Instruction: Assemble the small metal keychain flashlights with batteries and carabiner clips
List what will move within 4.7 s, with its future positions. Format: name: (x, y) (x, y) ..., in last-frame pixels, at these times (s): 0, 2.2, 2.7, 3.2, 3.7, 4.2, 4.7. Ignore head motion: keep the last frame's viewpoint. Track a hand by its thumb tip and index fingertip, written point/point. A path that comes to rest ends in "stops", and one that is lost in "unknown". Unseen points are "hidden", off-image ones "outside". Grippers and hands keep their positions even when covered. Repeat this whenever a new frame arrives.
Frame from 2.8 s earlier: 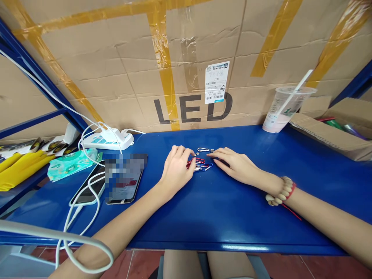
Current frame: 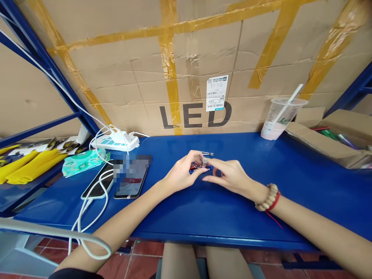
left hand: (206, 168)/(204, 158) (74, 191)/(93, 171) (67, 193)/(87, 171) (65, 190)/(92, 175) (75, 187)/(98, 178) unknown
right hand: (205, 177)/(201, 160) (205, 166)/(203, 161) stops

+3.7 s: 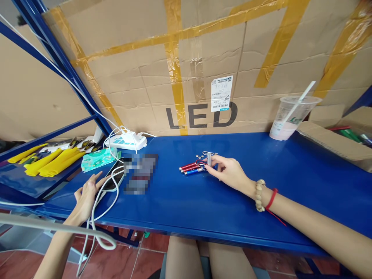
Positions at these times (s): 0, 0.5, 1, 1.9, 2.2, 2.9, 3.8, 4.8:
silver flashlight body: (209, 159) (209, 159) (206, 156) (197, 153) (197, 153) (204, 157) (207, 167) (186, 149)
right hand: (207, 166)/(206, 164) (206, 166)/(205, 164) (206, 164)/(207, 162) (205, 172)/(200, 153) (207, 166)/(200, 152) (211, 164)/(215, 164) (214, 163)/(214, 165) (214, 160)/(211, 155)

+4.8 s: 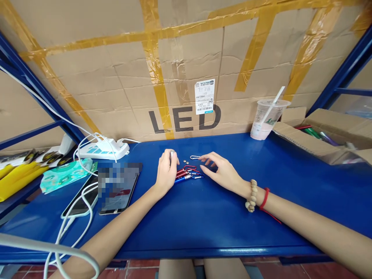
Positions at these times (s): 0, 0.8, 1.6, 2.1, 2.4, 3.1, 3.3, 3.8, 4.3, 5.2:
silver flashlight body: (171, 156) (184, 162) (188, 171) (190, 174) (190, 173) (180, 161) (181, 163) (184, 165) (186, 166) (183, 166)
button cell battery: (187, 164) hidden (199, 166) (199, 165) (196, 167) hidden hidden hidden hidden hidden
left hand: (176, 153)/(178, 159) (187, 161)/(189, 165) (193, 168)/(193, 171) (196, 171)/(194, 174) (197, 171)/(194, 172) (185, 161)/(186, 165) (184, 160)/(185, 166) (187, 162)/(188, 169) (190, 164)/(193, 171) (188, 161)/(188, 168)
right hand: (201, 166)/(198, 160) (196, 179)/(191, 165) (202, 168)/(200, 167) (202, 166)/(201, 166) (201, 169)/(196, 167) (201, 165)/(196, 159) (201, 164)/(197, 158) (201, 166)/(196, 162) (199, 170)/(192, 166) (198, 177)/(190, 168)

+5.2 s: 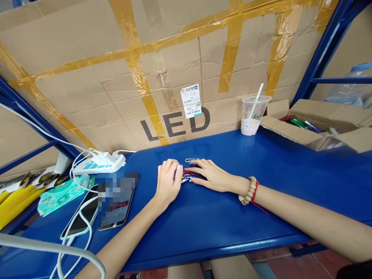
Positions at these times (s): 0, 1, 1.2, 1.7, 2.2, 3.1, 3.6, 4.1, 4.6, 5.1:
silver flashlight body: (177, 171) (181, 176) (183, 172) (186, 175) (183, 170) (181, 170) (184, 169) (186, 172) (189, 179) (189, 175)
small silver end cap: (197, 160) (197, 160) (197, 160) (197, 160) (197, 160) (197, 163) (196, 158) (191, 170) (194, 178) (193, 174)
left hand: (181, 166)/(182, 172) (187, 170)/(186, 175) (189, 171)/(187, 172) (192, 176)/(190, 175) (185, 169)/(186, 170) (183, 170)/(185, 174) (184, 170)/(191, 169) (189, 173)/(193, 169) (191, 179)/(196, 178) (187, 176)/(196, 169)
right hand: (192, 180)/(185, 172) (194, 172)/(197, 172) (195, 167)/(194, 168) (191, 176)/(190, 175) (197, 166)/(195, 156) (200, 163)/(198, 165) (199, 157)/(196, 158) (194, 169)/(192, 171) (194, 176)/(196, 178) (190, 177)/(196, 183)

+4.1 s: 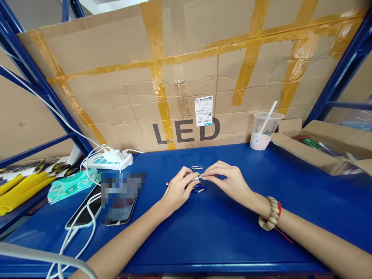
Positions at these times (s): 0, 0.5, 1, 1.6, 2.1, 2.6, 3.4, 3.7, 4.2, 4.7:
silver flashlight body: (195, 178) (197, 186) (198, 181) (198, 184) (197, 185) (194, 182) (197, 189) (198, 190) (200, 187) (199, 185)
small silver end cap: (201, 177) (202, 186) (202, 181) (203, 183) (202, 185) (201, 180) (204, 188) (204, 189) (203, 186) (203, 183)
left hand: (197, 179)/(201, 177) (199, 186)/(204, 186) (196, 182)/(206, 176) (199, 184)/(204, 186) (197, 185)/(206, 179) (197, 182)/(203, 179) (201, 190)/(202, 191) (202, 191)/(202, 195) (198, 186)/(201, 189) (200, 185)/(202, 183)
right hand: (204, 176)/(201, 178) (202, 184)/(204, 186) (200, 183)/(203, 190) (205, 183)/(204, 185) (201, 182)/(204, 186) (199, 179)/(205, 187) (203, 186)/(207, 187) (203, 186)/(206, 190) (202, 187)/(205, 190) (205, 184)/(204, 186)

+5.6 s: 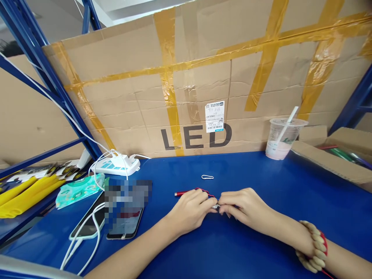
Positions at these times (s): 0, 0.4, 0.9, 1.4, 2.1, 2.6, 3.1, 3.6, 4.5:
silver flashlight body: (213, 206) (212, 203) (210, 195) (211, 197) (214, 205) (211, 199) (184, 179) (199, 191) (202, 195)
small silver end cap: (217, 207) (216, 203) (215, 195) (216, 197) (217, 205) (216, 199) hidden hidden hidden
left hand: (216, 208)/(213, 206) (214, 203)/(215, 200) (210, 196)/(213, 197) (211, 198)/(214, 199) (215, 206)/(213, 209) (214, 201)/(214, 198) (192, 176)/(189, 176) (205, 189)/(204, 187) (209, 192)/(208, 191)
right hand: (220, 204)/(221, 217) (213, 203)/(222, 218) (215, 198)/(216, 195) (222, 196)/(218, 197) (214, 204)/(220, 209) (215, 197)/(218, 200) (225, 183)/(228, 187) (225, 188)/(231, 194) (226, 192)/(227, 192)

